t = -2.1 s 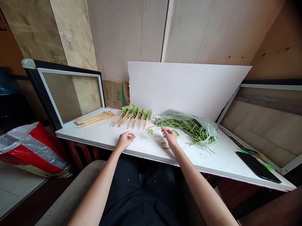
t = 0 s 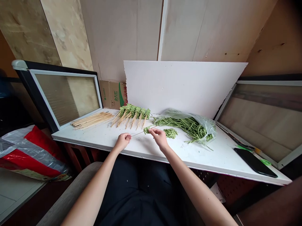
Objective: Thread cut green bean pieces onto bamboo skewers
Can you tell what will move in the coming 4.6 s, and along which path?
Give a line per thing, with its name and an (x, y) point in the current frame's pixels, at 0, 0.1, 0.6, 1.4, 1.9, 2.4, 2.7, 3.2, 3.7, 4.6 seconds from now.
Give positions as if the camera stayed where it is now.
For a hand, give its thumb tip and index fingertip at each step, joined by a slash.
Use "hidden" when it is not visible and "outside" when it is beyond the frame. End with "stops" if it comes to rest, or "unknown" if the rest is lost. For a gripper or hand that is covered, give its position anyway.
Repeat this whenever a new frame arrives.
cut green bean piece: hidden hidden (162, 141) (161, 130) (160, 131) (160, 131) (161, 130) (160, 130) (158, 131) (152, 135)
right hand: (150, 129)/(149, 132) (152, 129)/(152, 131) (161, 143)/(163, 140) (162, 130)/(161, 130) (161, 131)/(160, 130) (161, 131)/(161, 130) (161, 131)/(160, 129) (162, 130)/(160, 130) (160, 130)/(159, 132) (152, 135)/(152, 136)

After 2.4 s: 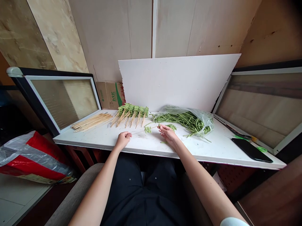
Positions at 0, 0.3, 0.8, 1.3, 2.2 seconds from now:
cut green bean piece: (159, 127) (159, 126) (158, 126) (157, 127) (151, 131)
right hand: (159, 127)/(159, 126) (159, 127)/(159, 125) (160, 126)/(158, 127) (158, 126)/(157, 128) (151, 131)/(152, 133)

